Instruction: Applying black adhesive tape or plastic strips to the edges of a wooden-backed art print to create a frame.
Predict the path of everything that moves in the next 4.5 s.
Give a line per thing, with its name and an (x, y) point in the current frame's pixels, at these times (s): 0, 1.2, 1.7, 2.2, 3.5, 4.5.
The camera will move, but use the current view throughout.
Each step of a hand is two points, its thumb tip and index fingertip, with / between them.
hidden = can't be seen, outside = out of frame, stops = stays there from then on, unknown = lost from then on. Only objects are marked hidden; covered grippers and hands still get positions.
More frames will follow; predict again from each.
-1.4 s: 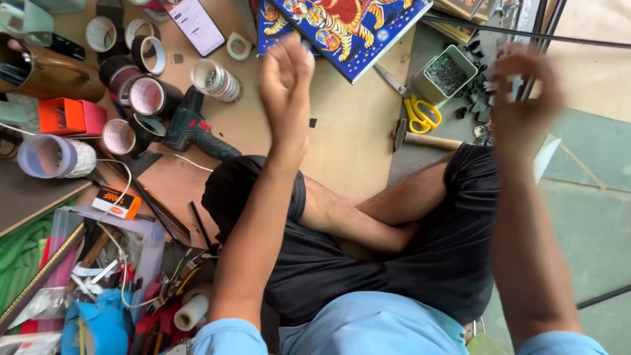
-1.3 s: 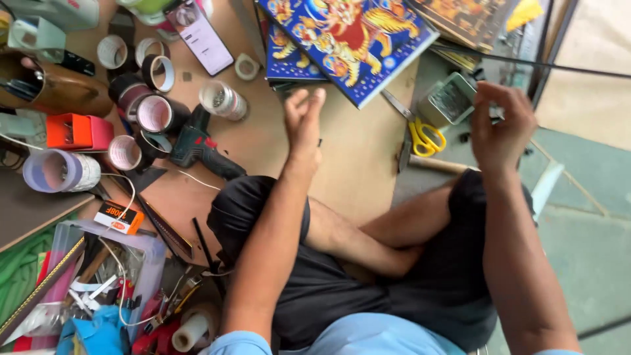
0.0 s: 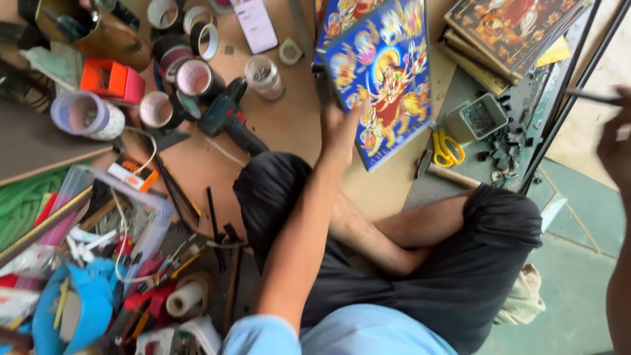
blue goddess art print board: (383, 89) (394, 128) (403, 143) (413, 140) (386, 144) (392, 154)
long black plastic strip: (596, 97) (434, 139) hidden hidden (420, 136) (413, 139)
left hand: (371, 114)/(364, 100) (364, 150)/(341, 143) (359, 127)/(362, 127) (350, 122)/(352, 122) (358, 130)/(348, 104) (361, 130)/(358, 130)
right hand: (611, 115)/(616, 98) (450, 137)/(456, 123) (503, 149)/(500, 125) unknown

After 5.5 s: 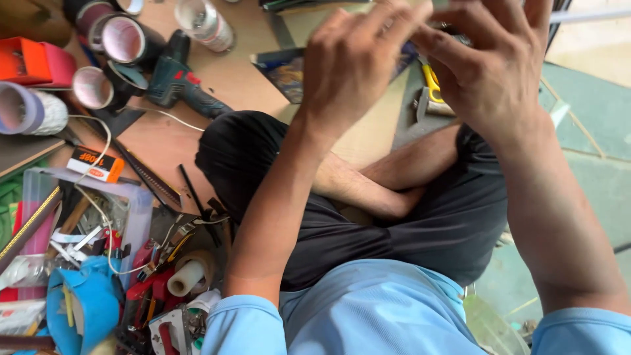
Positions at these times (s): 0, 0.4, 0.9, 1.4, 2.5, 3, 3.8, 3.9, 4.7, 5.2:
blue goddess art print board: (296, 75) (290, 75) (300, 82) (299, 82) (305, 87) (303, 92) (308, 86) (300, 87) (367, 80) (371, 73)
long black plastic strip: (572, 17) (527, 24) (561, 28) (515, 34) (538, 57) outside stops
yellow-handled scissors: (432, 81) (432, 81) (429, 84) (448, 97) (432, 117) (430, 71) (406, 54) stops
left hand: (399, 30)/outside (426, 46)/(429, 23) (425, 48)/(421, 38) (427, 50)/(426, 33) (434, 56)/(431, 42) (427, 56)/(431, 40) (419, 60)/(433, 16) (409, 62)/(419, 24) (354, 83)/(340, 60) (358, 79)/(346, 52)
right hand: (445, 67)/(432, 54) (444, 85)/(447, 87) (439, 97)/(443, 88) (430, 113)/(423, 107) (421, 158)/(415, 120) (426, 89)/(435, 75) (434, 64)/(438, 57) (433, 62)/(436, 54) (436, 63)/(440, 62) (510, 13)/(505, 6)

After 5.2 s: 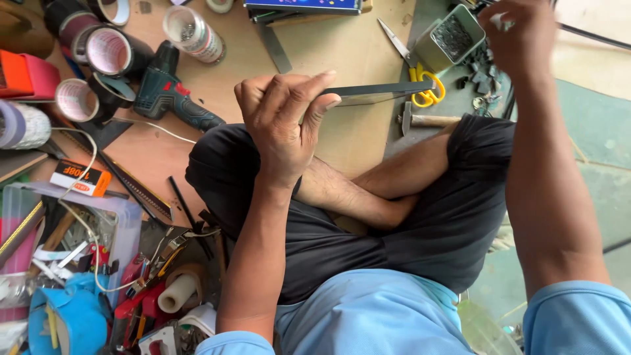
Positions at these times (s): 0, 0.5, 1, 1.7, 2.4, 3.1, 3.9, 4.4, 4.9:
blue goddess art print board: (360, 96) (368, 96) (372, 95) (372, 94) (359, 91) (341, 92) (380, 87) (389, 81) (382, 92)
green tub of nails: (451, 40) (451, 40) (451, 40) (451, 40) (451, 40) (451, 40) (451, 40) (466, 19) (453, 27)
left hand: (346, 102)/(333, 75) (355, 102)/(341, 80) (360, 101)/(353, 70) (357, 93)/(347, 73) (364, 88)/(359, 74) (367, 85)/(363, 74) (366, 92)/(361, 82) (368, 84)/(362, 76) (366, 88)/(358, 82)
right hand: (497, 21)/(492, 14) (466, 43)/(466, 36) (493, 12)/(492, 19) (491, 41)/(496, 43) (380, 79)/(385, 80) (373, 83)/(364, 69) (449, 44)/outside (453, 31)/outside (432, 123)/(438, 110)

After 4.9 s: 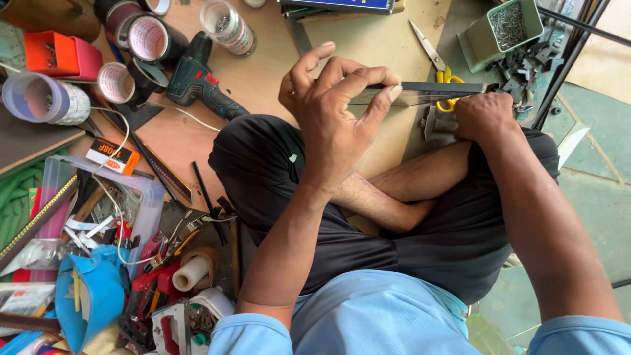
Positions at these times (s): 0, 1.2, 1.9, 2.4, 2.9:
blue goddess art print board: (414, 95) (411, 85) (405, 86) (402, 87) (409, 90)
wooden-handled hammer: (446, 125) (509, 93) (469, 87) (439, 87) (446, 86)
left hand: (399, 90)/(392, 82) (404, 82)/(397, 76) (400, 80)/(388, 68) (385, 78)/(388, 64) (385, 81)/(391, 67)
right hand: (458, 132)/(465, 119) (546, 134)/(565, 99) (484, 119)/(495, 93) (507, 135)/(498, 108) (491, 122)/(487, 93)

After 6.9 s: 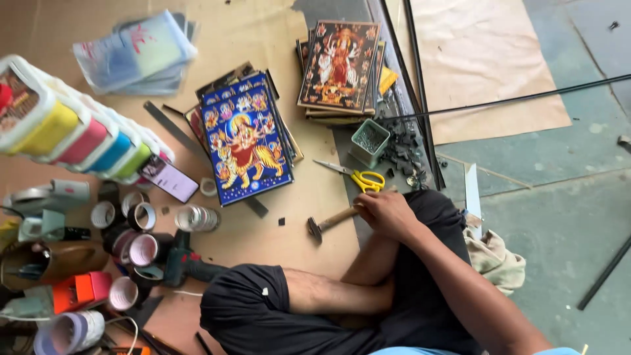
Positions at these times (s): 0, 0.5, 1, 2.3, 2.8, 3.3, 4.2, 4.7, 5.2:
blue goddess art print board: (245, 138) (245, 138) (255, 162) (234, 166) (242, 177) stops
long black plastic strip: (513, 99) (513, 99) (513, 99) hidden hidden hidden (437, 124) (450, 124) (469, 125)
brown goddess art print board: (340, 66) (340, 66) (340, 66) (360, 102) (345, 97) (333, 130) (243, 202) (238, 210) (251, 212)
right hand: (359, 211)/(357, 204) (360, 216)/(357, 212) (376, 162)/(373, 160) (378, 99)/(380, 99) (374, 97)/(375, 95) (376, 153)/(370, 135) (333, 137)/(331, 128) (352, 135)/(339, 129) (337, 169)/(328, 162)

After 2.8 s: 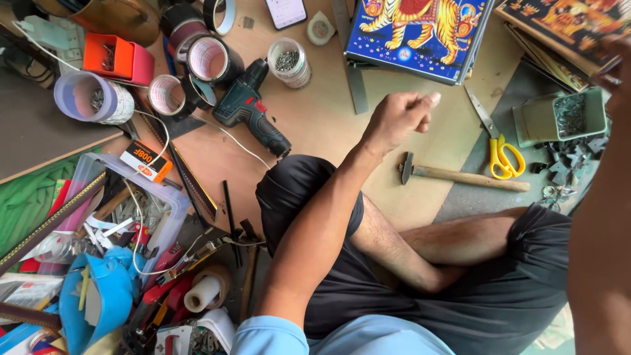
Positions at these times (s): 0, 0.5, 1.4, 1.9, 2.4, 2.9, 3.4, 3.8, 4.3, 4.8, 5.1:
long black plastic strip: hidden hidden outside outside outside outside (577, 164) (572, 162) (590, 167) outside outside
brown goddess art print board: (572, 28) (578, 93) (482, 156) (460, 158) (473, 174) (462, 177) (409, 176) (514, 206) (426, 181) (496, 197) (445, 178)
left hand: (430, 94)/(420, 118) (422, 88)/(422, 70) (407, 119)/(400, 106) (409, 121)/(407, 117) (424, 117)/(414, 123) (422, 124)/(415, 127) (383, 170)/(398, 81) (385, 177)/(395, 81) (386, 117)/(391, 78) (412, 120)/(422, 82) (538, 143)/(572, 128)
right hand: (603, 60)/(600, 55) (583, 163)/(600, 133) (534, 85)/(543, 71) (622, 136)/(620, 115) (595, 187)/(597, 168) (553, 178)/(559, 163) (424, 139)/(424, 132) (404, 137)/(402, 129) (440, 145)/(436, 142) (558, 172)/(559, 159) (544, 179)/(542, 163)

